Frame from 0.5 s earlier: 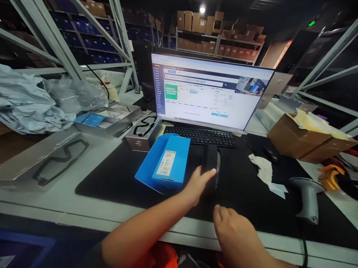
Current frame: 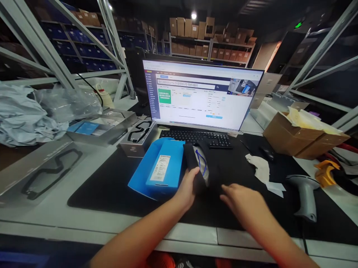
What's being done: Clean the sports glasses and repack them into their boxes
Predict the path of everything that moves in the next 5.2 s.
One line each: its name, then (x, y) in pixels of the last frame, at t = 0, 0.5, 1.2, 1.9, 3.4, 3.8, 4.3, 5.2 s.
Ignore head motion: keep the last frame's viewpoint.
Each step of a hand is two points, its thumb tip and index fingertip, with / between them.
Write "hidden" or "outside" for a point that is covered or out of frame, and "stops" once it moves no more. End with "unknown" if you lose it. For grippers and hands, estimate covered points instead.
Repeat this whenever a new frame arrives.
black zippered glasses case: (197, 167) (200, 164) (199, 168) (200, 173) hidden hidden hidden (208, 154)
gray drawstring pouch: (202, 164) (209, 162) (206, 168) (213, 154) (194, 152) (197, 163) (194, 179) (198, 177)
left hand: (199, 167)/(201, 164) (205, 180)/(204, 164) (203, 180)/(202, 164) (199, 176)/(198, 160) (189, 158)/(184, 153) (199, 177)/(190, 151) (196, 185)/(200, 179) (200, 181)/(196, 163)
right hand: (224, 195)/(217, 188) (203, 166)/(204, 151) (202, 164)/(201, 150) (216, 154)/(215, 148) (212, 163)/(215, 149) (215, 159)/(212, 159) (204, 177)/(200, 177) (217, 158)/(210, 158)

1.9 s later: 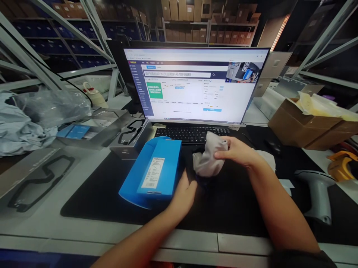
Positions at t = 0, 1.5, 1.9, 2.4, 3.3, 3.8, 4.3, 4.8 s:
black zippered glasses case: (197, 177) hidden hidden hidden (202, 160) (202, 160) (202, 160) hidden
gray drawstring pouch: (210, 156) (185, 158) (189, 170) (187, 187) (191, 185) (197, 193) (190, 192) (202, 160)
left hand: (196, 180)/(196, 162) (181, 164)/(175, 157) (194, 184)/(182, 156) (190, 194)/(194, 188) (195, 189)/(190, 170) (190, 203)/(191, 163) (192, 206)/(189, 160) (182, 167)/(185, 156)
right hand: (213, 157)/(213, 148) (206, 172)/(208, 155) (211, 165)/(206, 167) (199, 184)/(195, 185) (214, 163)/(205, 163) (219, 200)/(205, 205) (199, 193)/(195, 191) (223, 150)/(227, 154)

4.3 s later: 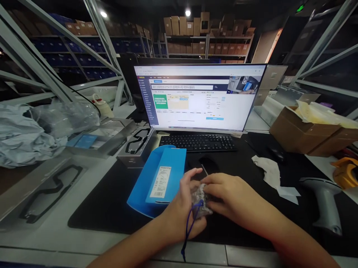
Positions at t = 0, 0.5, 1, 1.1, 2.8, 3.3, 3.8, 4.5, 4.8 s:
gray drawstring pouch: (199, 201) (210, 168) (193, 161) (201, 165) (204, 173) stops
clear sports glasses: hidden hidden (244, 146) (253, 139) (197, 147) (228, 130) (194, 136) (194, 174) (195, 172)
left hand: (201, 215)/(197, 169) (190, 176)/(192, 165) (175, 162)/(170, 160) (181, 169)/(181, 162) (171, 172)/(175, 153) (165, 165)/(182, 153) (178, 162)/(177, 148) (172, 173)/(189, 159) (172, 167)/(182, 155)
right hand: (207, 202)/(203, 200) (231, 160)/(234, 164) (274, 147)/(267, 145) (287, 142)/(283, 138) (231, 170)/(228, 177) (219, 191)/(211, 190) (201, 183)/(191, 181) (219, 164)/(210, 159) (219, 165)/(211, 161)

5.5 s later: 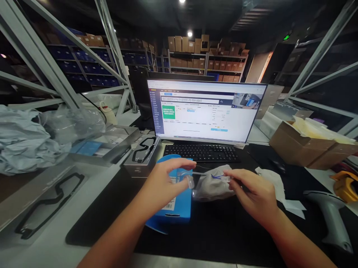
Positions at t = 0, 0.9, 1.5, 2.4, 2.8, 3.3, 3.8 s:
gray drawstring pouch: (215, 185) (207, 187) (240, 182) (244, 180) stops
clear sports glasses: (211, 183) (203, 176) (205, 175) (212, 181) (215, 189) (211, 177) (217, 179)
left hand: (189, 178)/(196, 165) (180, 172)/(190, 159) (181, 172)/(192, 159) (191, 176)/(202, 167) (198, 189)/(196, 149) (191, 171)/(197, 170) (193, 177)/(201, 176)
right hand: (231, 179)/(224, 174) (212, 197)/(213, 181) (251, 177)/(243, 177) (238, 181)/(230, 165) (230, 175)/(224, 176) (231, 167)/(228, 168) (225, 167)/(222, 164)

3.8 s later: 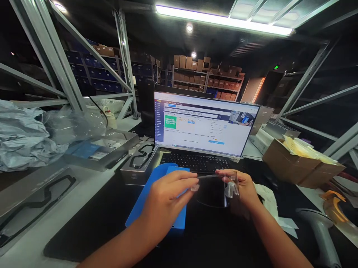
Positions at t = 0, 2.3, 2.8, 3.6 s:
clear sports glasses: (214, 189) (221, 203) (229, 237) (232, 248)
small spray bottle with blue label: hidden outside outside (250, 242)
left hand: (192, 185)/(200, 184) (203, 194)/(207, 197) (208, 210)/(214, 214) (212, 215)/(219, 221)
right hand: (222, 177)/(218, 175) outside outside/(266, 249) (263, 258)/(238, 235)

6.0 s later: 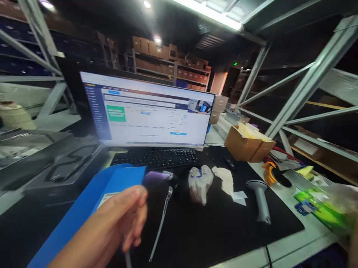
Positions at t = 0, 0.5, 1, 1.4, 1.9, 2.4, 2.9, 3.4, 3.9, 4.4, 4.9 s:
clear sports glasses: (157, 182) (160, 179) (169, 174) (189, 185) (175, 192) (172, 197) (172, 199) (169, 202) (157, 193) (154, 208) (159, 209)
white cleaning tissue: (322, 209) (269, 212) (178, 217) (204, 218) (184, 218) (179, 215) (177, 218) (177, 218) (201, 228) (164, 235) (169, 227)
left hand: (147, 188)/(141, 212) (148, 207)/(153, 225) (160, 222)/(159, 244) (161, 234)/(161, 257) (153, 238)/(150, 261) (150, 242)/outside (149, 246)/outside (146, 247)/outside (137, 235)/(137, 263) (140, 253)/outside (144, 251)/outside

